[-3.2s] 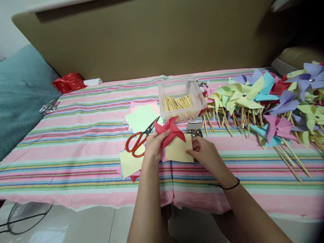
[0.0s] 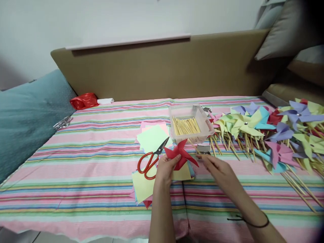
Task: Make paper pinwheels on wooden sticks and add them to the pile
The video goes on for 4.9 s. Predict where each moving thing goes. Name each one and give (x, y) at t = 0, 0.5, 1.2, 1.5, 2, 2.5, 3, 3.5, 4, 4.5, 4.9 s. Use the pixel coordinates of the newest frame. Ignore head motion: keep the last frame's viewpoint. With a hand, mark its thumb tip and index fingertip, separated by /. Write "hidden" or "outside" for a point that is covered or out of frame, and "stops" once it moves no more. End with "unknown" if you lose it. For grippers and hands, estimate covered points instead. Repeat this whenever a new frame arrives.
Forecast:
red paper pinwheel head: (180, 155) (176, 152) (180, 160) (183, 165) (183, 167) (183, 167) (184, 167) (184, 167) (183, 169) (183, 151) (168, 148)
wooden stick: (198, 155) (192, 158) (192, 164) (190, 164) (190, 165) (191, 165) (192, 164) (191, 166) (190, 167) (192, 164) (183, 170)
left hand: (183, 155)/(182, 153) (180, 154)/(177, 151) (182, 158)/(176, 157) (183, 159)/(178, 160) (180, 158)/(177, 163) (183, 160)/(176, 164) (184, 160)/(177, 163) (186, 160)/(177, 159) (184, 156)/(178, 159) (188, 152)/(184, 153) (174, 147)/(168, 147)
right hand: (204, 157)/(198, 158) (198, 162)/(196, 167) (197, 162)/(195, 169) (196, 168)/(193, 173) (196, 169)/(191, 170) (196, 167)/(190, 168) (197, 167)/(193, 166) (196, 168)/(193, 168) (195, 170)/(191, 169) (194, 164)/(192, 169) (191, 180)/(189, 183)

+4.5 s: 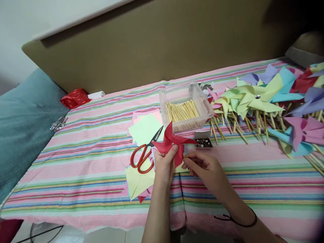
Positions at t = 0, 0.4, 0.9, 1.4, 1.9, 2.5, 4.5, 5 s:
red paper pinwheel head: (172, 143) (156, 141) (162, 132) (172, 127) outside outside (323, 126) (323, 126)
wooden stick: (183, 157) (173, 166) (178, 159) (199, 155) outside outside outside outside
yellow paper square with diagonal cuts: (177, 163) (177, 163) (177, 163) (177, 163) (177, 163) (177, 163) (172, 151) (185, 140)
left hand: (176, 145)/(174, 145) (160, 141)/(155, 141) (154, 136)/(155, 141) (169, 137)/(167, 138) (183, 140)/(179, 149) (181, 143)/(176, 147) unknown
right hand: (184, 158)/(184, 162) (183, 175)/(182, 177) (188, 172)/(188, 171) (207, 169)/(205, 167) outside/(320, 148) outside (182, 160)/(180, 162) (197, 151)/(196, 149)

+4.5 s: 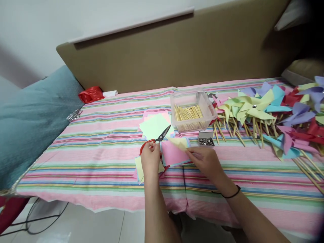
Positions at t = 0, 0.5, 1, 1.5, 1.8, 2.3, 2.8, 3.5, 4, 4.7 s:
yellow paper square with diagonal cuts: (179, 144) (192, 134) (192, 134) (191, 135) (180, 150) (177, 157) (177, 156) (189, 157) (294, 236) hidden
red-handled scissors: (156, 140) (156, 140) (156, 140) (158, 142) (159, 142) (158, 141) (161, 139) (162, 141) (161, 144) (161, 144)
right hand: (188, 151)/(185, 154) (202, 143)/(200, 143) (203, 142)/(201, 142) (202, 145)/(199, 145) (190, 159)/(186, 163) (182, 170)/(172, 157) (183, 168)/(172, 157) (202, 160)/(188, 157) outside unknown

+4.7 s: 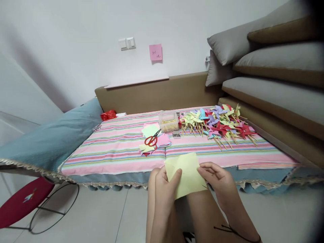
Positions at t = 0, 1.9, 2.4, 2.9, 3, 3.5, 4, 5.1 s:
yellow paper square with diagonal cuts: (185, 175) (181, 165) (183, 147) (181, 147) (181, 147) (177, 150) (180, 150) (183, 156)
left hand: (182, 169)/(179, 164) (176, 159)/(176, 155) (170, 145)/(174, 144) (177, 149)/(172, 144) (177, 149)/(175, 146) (177, 152)/(176, 150) (178, 152)/(179, 151) (182, 154)/(172, 148)

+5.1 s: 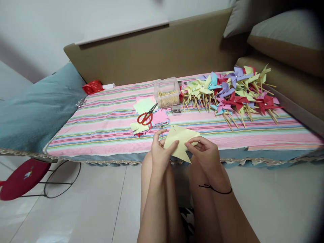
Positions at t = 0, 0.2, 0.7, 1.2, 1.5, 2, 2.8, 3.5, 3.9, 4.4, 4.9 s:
yellow paper square with diagonal cuts: (181, 142) (181, 143) (180, 140) (182, 145) (183, 152) (185, 154) (185, 155) (185, 155) (185, 155) (183, 144) (187, 144)
left hand: (180, 140)/(167, 131) (181, 142)/(168, 132) (181, 138)/(165, 132) (169, 133)/(166, 134) (176, 140)/(173, 136) (178, 144)/(182, 143) (185, 148)/(183, 145) (186, 150)/(181, 147) (187, 153)/(178, 147) (181, 140)/(164, 139) (186, 140)/(170, 137)
right hand: (187, 143)/(189, 143) (186, 144)/(188, 145) (185, 140)/(195, 129) (186, 143)/(195, 130) (186, 150)/(189, 133) (186, 149)/(189, 132) (187, 151)/(189, 133) (185, 151)/(188, 133) (186, 153)/(189, 133) (191, 140)/(200, 126) (188, 140)/(199, 127)

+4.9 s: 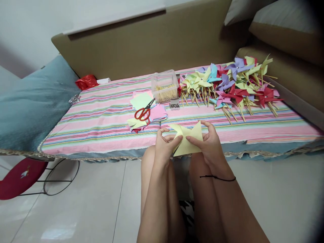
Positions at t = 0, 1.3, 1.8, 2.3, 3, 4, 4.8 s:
yellow paper square with diagonal cuts: (186, 139) (175, 129) (179, 128) (180, 129) (180, 129) (181, 135) (182, 147)
left hand: (184, 135)/(168, 132) (172, 130)/(159, 133) (177, 132)/(162, 132) (178, 132)/(161, 131) (179, 132)/(161, 132) (176, 134)/(162, 131) (183, 146)/(166, 137)
right hand: (187, 135)/(198, 121) (182, 136)/(183, 138) (181, 134)/(186, 134) (181, 133)/(185, 133) (181, 133)/(185, 135) (194, 129)/(196, 121) (187, 146)/(186, 148)

